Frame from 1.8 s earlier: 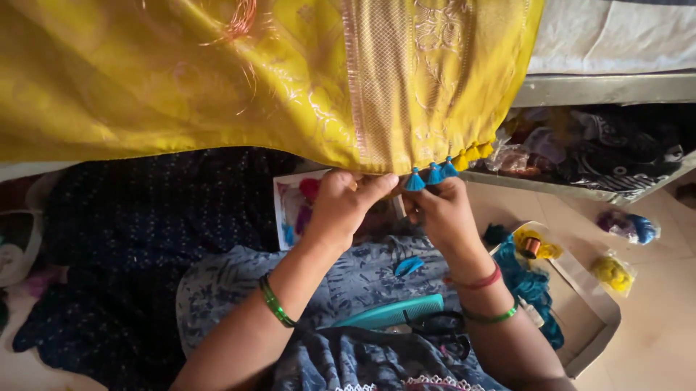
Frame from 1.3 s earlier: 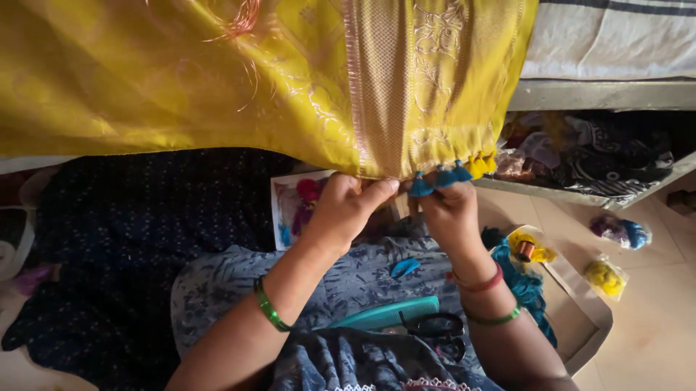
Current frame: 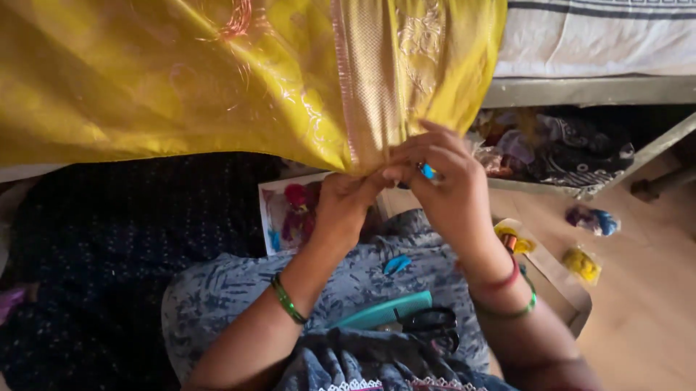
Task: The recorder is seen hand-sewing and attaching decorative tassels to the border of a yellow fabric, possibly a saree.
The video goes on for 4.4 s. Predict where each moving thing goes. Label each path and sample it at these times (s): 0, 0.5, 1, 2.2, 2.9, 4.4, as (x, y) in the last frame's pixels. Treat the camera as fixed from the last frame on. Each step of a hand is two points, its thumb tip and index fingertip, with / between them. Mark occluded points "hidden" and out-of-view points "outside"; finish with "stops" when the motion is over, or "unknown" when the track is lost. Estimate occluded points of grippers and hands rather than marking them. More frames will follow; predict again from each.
yellow saree with tassels: (272, 78) (264, 81) (264, 76) (252, 81) (290, 129) (268, 65)
yellow thread bundle with needle: hidden (378, 186) (389, 159) (362, 185) (379, 184) (359, 198)
teal plastic comb: (386, 312) (386, 312) (386, 312) (386, 312) (386, 312) (432, 169)
left hand: (384, 173)/(392, 168) (369, 162)/(388, 159) (367, 157)/(379, 153) (357, 182)/(362, 177) (370, 163)/(370, 150) (374, 158)/(380, 168)
right hand: (405, 166)/(414, 151) (417, 140)/(420, 143) (486, 61)/(494, 66) (380, 183)/(377, 182) (397, 215)/(395, 213) (437, 190)/(418, 178)

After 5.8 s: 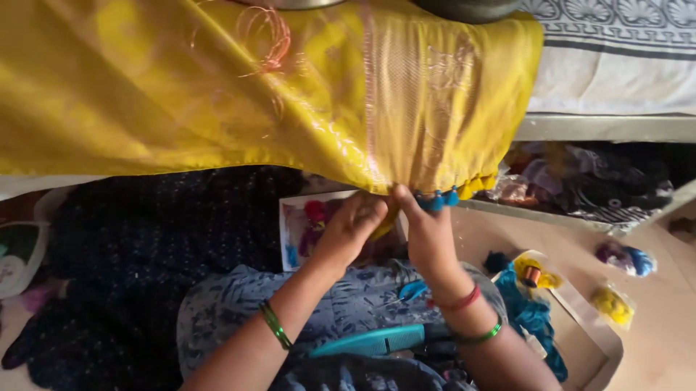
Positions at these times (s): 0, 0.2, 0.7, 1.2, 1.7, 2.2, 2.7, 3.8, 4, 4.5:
yellow saree with tassels: (296, 96) (289, 94) (284, 93) (275, 95) (275, 99) (293, 94) (290, 100) (292, 101) (295, 103) (301, 100)
yellow thread bundle with needle: (384, 223) (386, 221) (392, 217) (398, 212) (385, 209) (385, 220) (383, 194) (395, 203) (393, 200) (378, 217)
left hand: (380, 202)/(391, 196) (394, 190)/(399, 190) (384, 198)/(379, 187) (389, 192)/(387, 175) (394, 188)/(390, 191) (394, 191)/(398, 196) (375, 181)/(379, 184) (389, 186)/(394, 191) (388, 185)/(392, 190) (391, 194)/(384, 209)
right hand: (398, 190)/(396, 193) (395, 206)/(397, 197) (398, 195)/(388, 198) (410, 202)/(414, 203) (259, 36)/(239, 30) (408, 219)/(397, 207) (541, 205)/(533, 203) (419, 247)/(437, 235) (434, 253)/(444, 236) (453, 238)/(443, 215)

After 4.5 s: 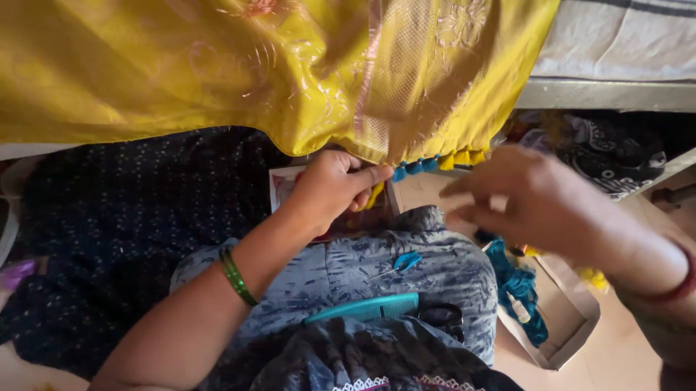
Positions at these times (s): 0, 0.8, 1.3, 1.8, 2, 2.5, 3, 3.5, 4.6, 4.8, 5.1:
yellow saree with tassels: (296, 65) (289, 59) (285, 57) (280, 56) (280, 51) (284, 60) (274, 53) (288, 57) (281, 58) stops
yellow thread bundle with needle: (374, 195) (369, 193) (376, 156) (357, 177) (365, 199) (345, 184) (363, 202) (369, 180) (375, 186) (386, 181) (362, 183)
left hand: (389, 172)/(381, 188) (391, 176)/(392, 179) (371, 162)/(376, 163) (372, 166)/(370, 161) (374, 171)/(377, 174) (369, 175)/(370, 174) (370, 172)/(374, 174) (376, 176)/(376, 173) (366, 157)/(362, 162) (376, 169)/(367, 164) (363, 161)/(360, 161)
right hand: (454, 219)/(445, 195) (398, 146)/(390, 141) (362, 140)/(359, 132) (361, 133)/(349, 121) (387, 163)/(376, 145) (379, 168)/(355, 161) (379, 171)/(381, 162) (380, 160)/(365, 153) (390, 161)/(389, 163) (386, 162)/(386, 166) (384, 164)/(384, 166)

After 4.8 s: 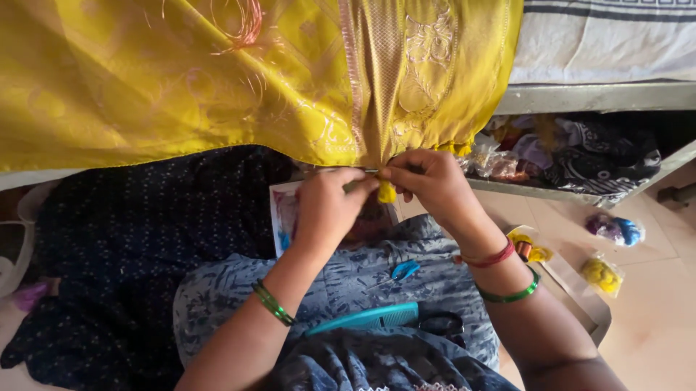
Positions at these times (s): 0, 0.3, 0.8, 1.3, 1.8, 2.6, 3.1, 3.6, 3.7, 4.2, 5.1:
yellow thread bundle with needle: (386, 192) (363, 196) (375, 199) (387, 202) (386, 203) (385, 206) (385, 204) (382, 204) (382, 204) (379, 204) (383, 198)
thin copper thread strand: (371, 171) (370, 173) (385, 181) (370, 173) (393, 190) (386, 219) (391, 213) (397, 207) (397, 205) (397, 195) (396, 179)
left hand: (376, 181)/(367, 177) (363, 174)/(361, 174) (384, 191)/(380, 184) (376, 188)/(373, 187) (382, 191)/(381, 190) (381, 198)/(378, 196) (384, 197)/(380, 197) (394, 212)/(391, 206) (397, 215)/(392, 204) (374, 190)/(384, 174) (380, 179)/(381, 177)
right hand: (385, 174)/(386, 177) (383, 177)/(384, 178) (398, 193)/(393, 189) (394, 194)/(380, 172) (396, 192)/(396, 179) (412, 180)/(414, 173) (409, 188)/(410, 170) (401, 182)/(405, 176) (397, 199)/(400, 194) (403, 198)/(398, 189) (399, 195)/(397, 188)

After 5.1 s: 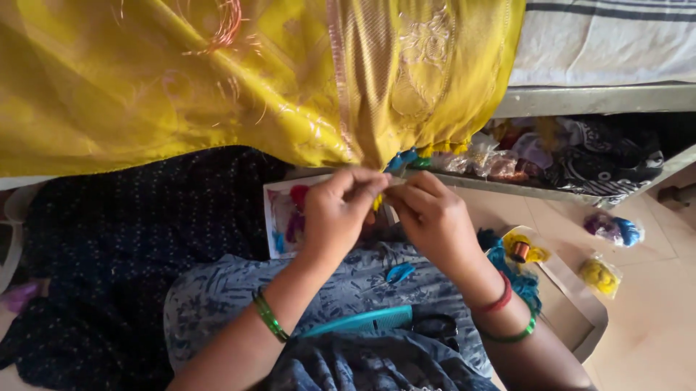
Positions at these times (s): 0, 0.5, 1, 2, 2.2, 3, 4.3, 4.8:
yellow saree with tassels: (266, 80) (272, 80) (271, 79) (274, 77) (273, 75) (265, 74) (274, 65) (279, 64)
yellow thread bundle with needle: (377, 201) (360, 209) (369, 208) (374, 206) (384, 191) (374, 176) (380, 191) (378, 193)
black-handled scissors: (430, 327) (430, 327) (430, 327) (430, 327) (430, 327) (486, 359) (518, 224) (464, 191)
left hand: (375, 181)/(376, 179) (365, 185)/(363, 184) (362, 189)/(357, 185) (367, 187)/(363, 186) (388, 207)/(386, 203) (376, 183)/(373, 184) (382, 170)/(389, 169) (377, 179)/(387, 182)
right hand: (394, 198)/(392, 191) (382, 184)/(382, 146) (378, 196)/(369, 175) (414, 192)/(417, 190) (403, 222)/(398, 219) (526, 386)/(506, 368) (527, 272)/(546, 247) (483, 230)/(494, 190)

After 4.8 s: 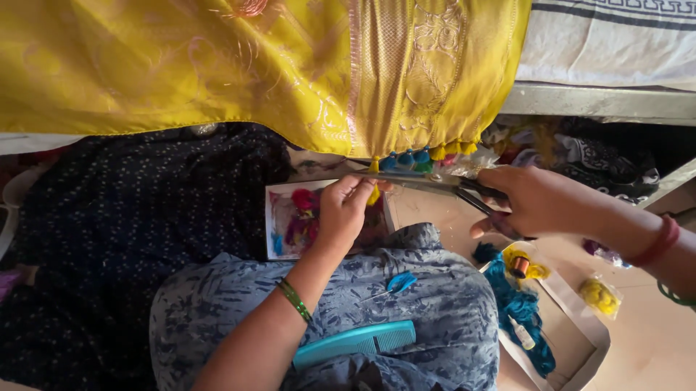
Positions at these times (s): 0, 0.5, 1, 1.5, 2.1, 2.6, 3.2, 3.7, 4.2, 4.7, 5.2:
yellow saree with tassels: (281, 63) (273, 75) (273, 75) (273, 75) (284, 87) (286, 84) (285, 77) (281, 70) (277, 80) (314, 86) (314, 86)
yellow thread bundle with needle: (372, 193) (338, 261) (294, 276) (439, 200) (481, 302) (481, 302) (481, 302) (481, 302) (481, 302) (497, 277) (408, 238)
black-handled scissors: (457, 189) (449, 252) (414, 328) (414, 328) (412, 339) (475, 349) (489, 234) (484, 222) (404, 348) (425, 326) (425, 326)
left hand: (372, 180)/(381, 183) (336, 249)/(344, 255) (277, 269)/(290, 272) (347, 178)/(346, 155) (376, 161)/(387, 153) (379, 159)/(381, 147) (393, 172)/(392, 159) (388, 168)/(387, 163) (384, 152)/(386, 136) (376, 231)/(380, 214) (417, 250)/(413, 250)
right hand: (475, 233)/(486, 194) (481, 278)/(485, 264) (352, 267)/(346, 259) (451, 217)/(449, 208) (437, 339)/(423, 318) (517, 375)/(497, 358) (491, 276)/(497, 258) (495, 268)/(501, 253) (445, 368)/(430, 360) (465, 285)/(450, 269) (438, 214)/(438, 214)

